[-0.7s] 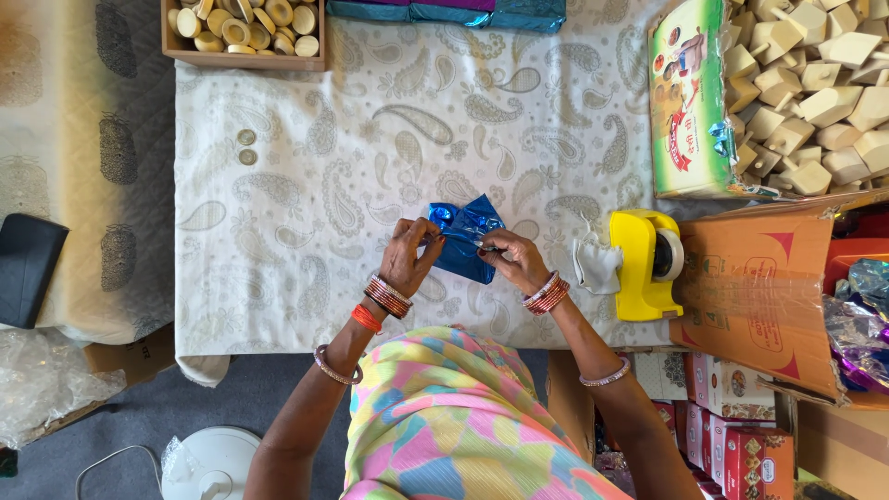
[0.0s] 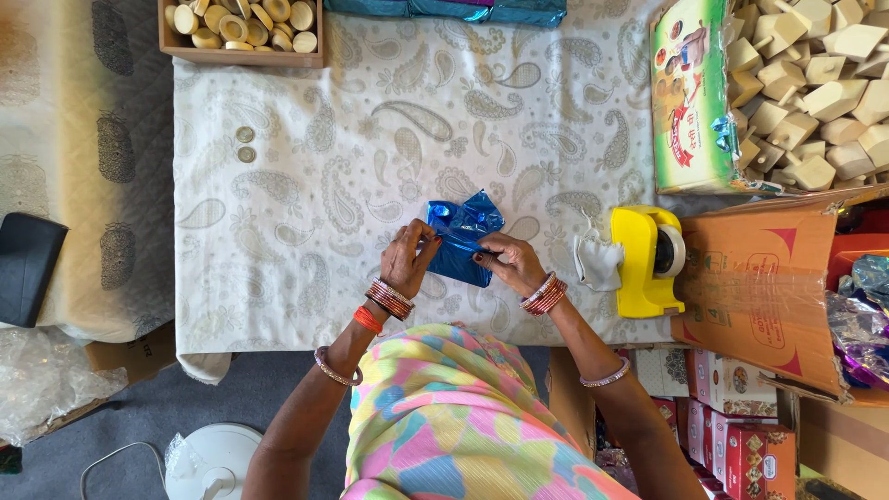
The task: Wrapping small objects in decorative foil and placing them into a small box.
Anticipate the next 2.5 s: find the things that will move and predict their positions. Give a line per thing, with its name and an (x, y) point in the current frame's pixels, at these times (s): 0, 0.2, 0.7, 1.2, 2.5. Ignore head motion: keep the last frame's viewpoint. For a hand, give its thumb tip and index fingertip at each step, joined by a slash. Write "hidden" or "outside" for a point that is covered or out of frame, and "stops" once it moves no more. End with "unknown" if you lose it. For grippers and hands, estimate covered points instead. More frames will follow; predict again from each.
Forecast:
left hand: (437, 240)/(428, 235) (437, 240)/(428, 236) (440, 245)/(424, 227) (442, 242)/(426, 221) (466, 282)/(432, 253)

